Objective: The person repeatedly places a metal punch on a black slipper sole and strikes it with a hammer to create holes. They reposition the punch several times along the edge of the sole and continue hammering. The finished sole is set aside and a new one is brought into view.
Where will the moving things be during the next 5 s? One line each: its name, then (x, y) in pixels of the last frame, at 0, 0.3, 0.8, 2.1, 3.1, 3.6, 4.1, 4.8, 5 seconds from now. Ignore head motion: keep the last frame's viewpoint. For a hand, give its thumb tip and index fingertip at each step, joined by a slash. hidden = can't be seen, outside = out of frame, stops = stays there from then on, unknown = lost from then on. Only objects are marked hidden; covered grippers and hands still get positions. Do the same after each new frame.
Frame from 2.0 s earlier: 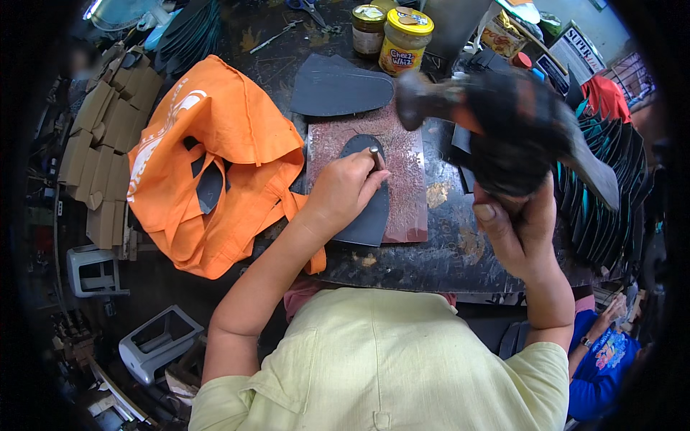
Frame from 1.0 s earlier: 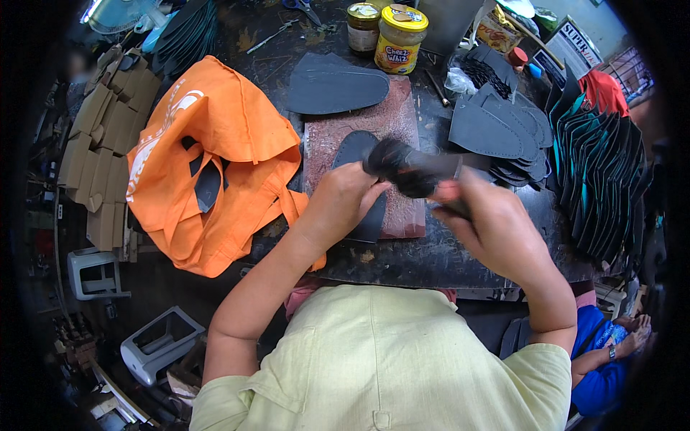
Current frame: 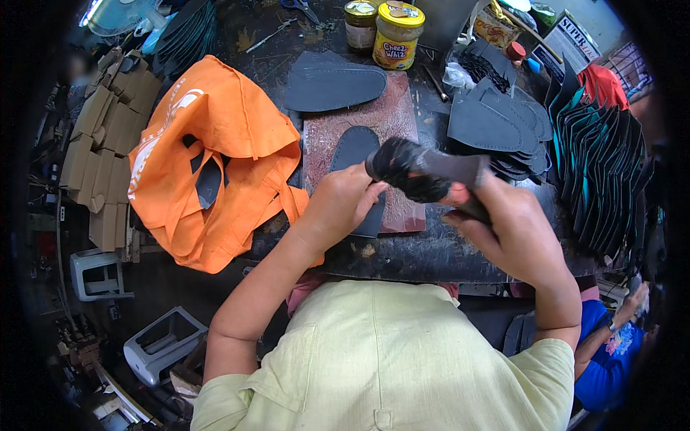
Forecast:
hammer with tape-wrapped head: (427, 178) (424, 186) (429, 190) (472, 187) (472, 187) (472, 187) (472, 187) (463, 200) (463, 190)
metal hole punch: hidden hidden hidden (301, 93) (283, 90) (325, 125) (315, 124) (320, 120) (314, 117)
black slipper sole: (357, 172) (357, 172) (357, 172) (497, 108) (509, 113) stops
black slipper sole: (334, 86) (334, 86) (334, 86) (334, 86) (343, 93) (369, 164) (346, 170) stops
left hand: (382, 190)/(373, 182) (387, 195)/(376, 188) (385, 200)/(379, 192) (312, 99)/(304, 100) (304, 91)/(297, 97) (338, 132)/(331, 137) (331, 131)/(324, 131) (330, 126)/(323, 130) (329, 125)/(323, 129)
right hand: (463, 220)/(462, 175) (449, 228)/(448, 181) (455, 230)/(456, 190) (474, 164)/(473, 112) (397, 170)/(400, 104) (383, 166)/(384, 132) (340, 285)/(311, 248) (466, 223)/(474, 196) (471, 216)/(477, 195)

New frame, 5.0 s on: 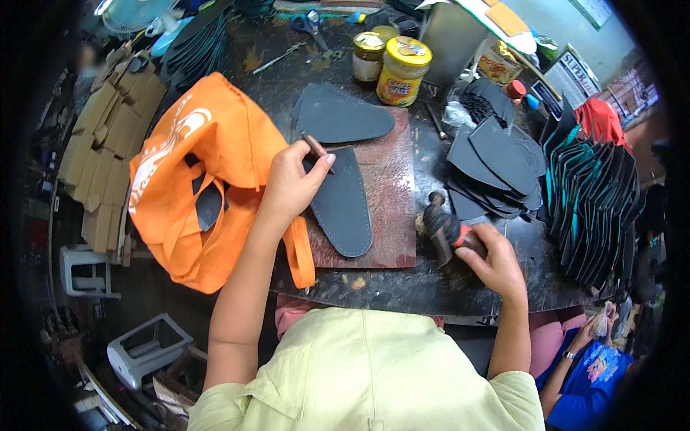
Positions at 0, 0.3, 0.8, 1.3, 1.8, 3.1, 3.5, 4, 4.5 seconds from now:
hammer with tape-wrapped head: (454, 231) (432, 198) (415, 199) (482, 148) (408, 164) (456, 157) (434, 160) (467, 157) (412, 189)
metal hole punch: (316, 149) (337, 150) (351, 156) (360, 166) (353, 161) (358, 174) (356, 175) (359, 181) (364, 192)
left hand: (329, 158)/(323, 161) (345, 162)/(339, 161) (359, 168)/(351, 167) (366, 174)/(357, 172) (361, 176)/(349, 174) (366, 188)/(357, 183) (363, 190)/(354, 187) (370, 196)/(357, 192) (370, 203)/(357, 196)
right hand: (460, 253)/(467, 233) (437, 233)/(442, 212) (428, 231)/(436, 208) (461, 206)/(475, 153) (424, 208)/(432, 169) (418, 216)/(436, 169) (429, 205)/(439, 165) (424, 216)/(440, 173) (417, 226)/(420, 189)

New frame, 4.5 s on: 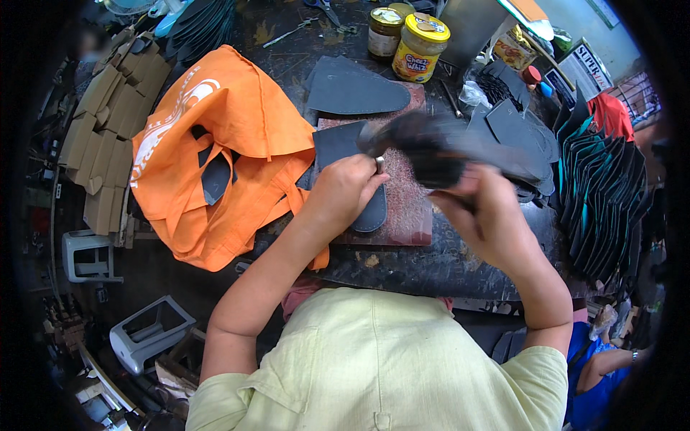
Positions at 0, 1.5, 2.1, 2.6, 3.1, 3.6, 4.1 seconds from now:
hammer with tape-wrapped head: (442, 156) (444, 200) (440, 196) (510, 138) (456, 135) (451, 146) (466, 138)
metal hole punch: (379, 166) (322, 111) (370, 138) (377, 145) (374, 144) (377, 151) (379, 153)
black slipper sole: (356, 180) (352, 151) (344, 149) stops
left hand: (386, 178)/(373, 170) (336, 126)/(322, 125) (377, 151)/(368, 149) (386, 159)/(376, 154) (383, 160)/(371, 156) (383, 165)/(375, 157) (388, 169)/(376, 165)
right hand: (437, 201)/(442, 162) (450, 233)/(461, 204) (447, 226)/(458, 200) (472, 186)/(482, 147) (460, 191)/(470, 150) (458, 203)/(469, 162) (460, 198)/(475, 149)

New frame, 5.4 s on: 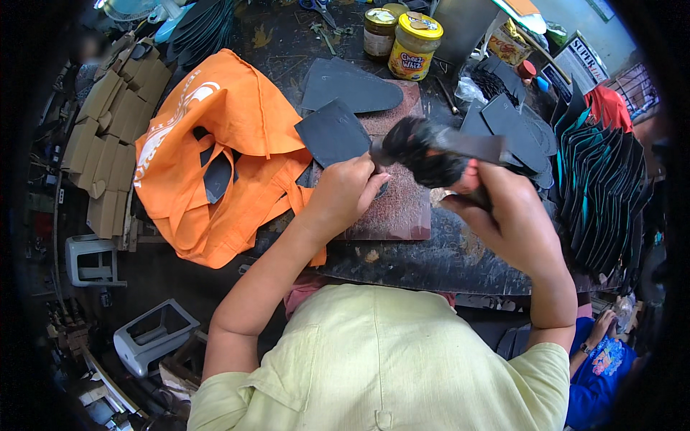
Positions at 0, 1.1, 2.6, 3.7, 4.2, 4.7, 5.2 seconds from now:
hammer with tape-wrapped head: (442, 158) (464, 140) (563, 137) (455, 184) (449, 182) (448, 177) (509, 127)
metal hole punch: (377, 165) (367, 166) (366, 174) (346, 147) (371, 119) (374, 123) (379, 126)
black slipper sole: (341, 144) (341, 144) (341, 144) (361, 192) (364, 199) stops
left hand: (390, 181)/(376, 177) (380, 184)/(370, 181) (377, 191)/(367, 185) (362, 158)/(352, 163) (377, 129)/(370, 129) (380, 136)/(372, 134) (386, 140)/(375, 134)
right hand: (458, 206)/(466, 162) (461, 208)/(475, 154) (479, 205)/(512, 138) (455, 212)/(467, 185) (452, 210)/(463, 187) (455, 208)/(465, 184) (482, 179)/(495, 141)

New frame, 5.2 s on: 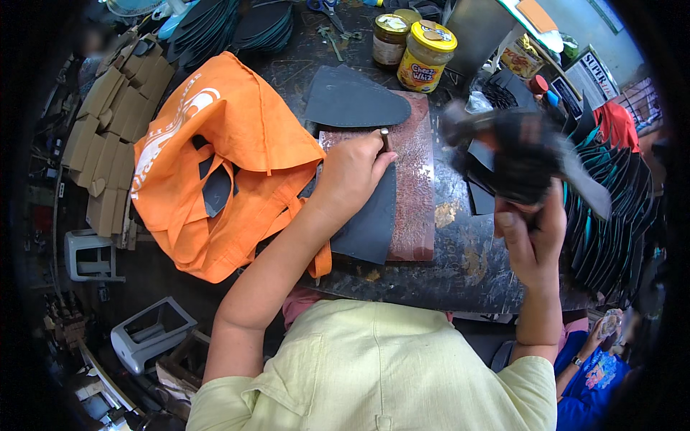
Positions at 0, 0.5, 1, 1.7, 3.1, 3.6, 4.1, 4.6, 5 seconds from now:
hammer with tape-wrapped head: (523, 156) (448, 147) (437, 154) (479, 138) (474, 158) (495, 169) (530, 171) (529, 179) (475, 185)
metal hole punch: (386, 141) (381, 140) (383, 144) (386, 150) (388, 166) (388, 172) (387, 176) (389, 183) (388, 185)
left hand: (392, 156)/(381, 148) (391, 158)/(381, 152) (394, 161)/(386, 156) (390, 166)/(383, 163) (393, 182)/(386, 177) (395, 190)/(385, 180) (395, 194)/(386, 187) (396, 201)/(385, 191) (394, 206)/(383, 197)
right hand: (491, 209)/(507, 170) (456, 199)/(469, 160) (450, 202)/(464, 165) (469, 198)/(485, 160) (467, 222)/(489, 177) (473, 224)/(488, 181) (479, 231)/(506, 179) (473, 231)/(496, 191) (469, 244)/(485, 197)

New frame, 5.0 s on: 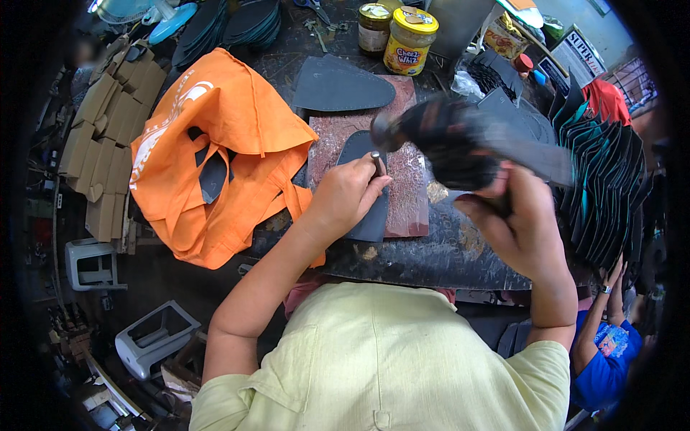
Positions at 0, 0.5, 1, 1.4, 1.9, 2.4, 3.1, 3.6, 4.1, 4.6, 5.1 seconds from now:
hammer with tape-wrapped head: (461, 149) (480, 150) (503, 148) (461, 161) (479, 163) (467, 189) (480, 207) (480, 207) (475, 205) (445, 179) (467, 134)
metal hole punch: (379, 164) (380, 170) (381, 175) (380, 177) (379, 182) (362, 164) (313, 90) (290, 74) (340, 121) (363, 129) (365, 128)
black slipper sole: (363, 194) (363, 194) (363, 194) (363, 194) (363, 194) (363, 194) (360, 187) (513, 118) (503, 110) stops
black slipper sole: (343, 87) (343, 87) (343, 87) (343, 87) (343, 87) (343, 87) (347, 91) (342, 93) (357, 177) (364, 185) (364, 185)
left hand: (386, 183)/(376, 175) (387, 187)/(376, 180) (387, 192)/(380, 184) (388, 195)/(378, 190) (389, 200)/(378, 195) (369, 174)/(367, 176) (320, 97)/(312, 93) (313, 78)/(306, 86) (349, 134)/(339, 132) (369, 140)/(362, 140) (373, 143)/(363, 140)
right hand: (461, 208)/(472, 158) (465, 206)/(476, 161) (467, 208)/(482, 161) (471, 213)/(479, 170) (472, 217)/(484, 175) (477, 212)/(487, 188) (368, 188)/(365, 121) (538, 137)/(555, 116) (483, 227)/(494, 198) (459, 212)/(464, 182) (475, 188)/(484, 144)

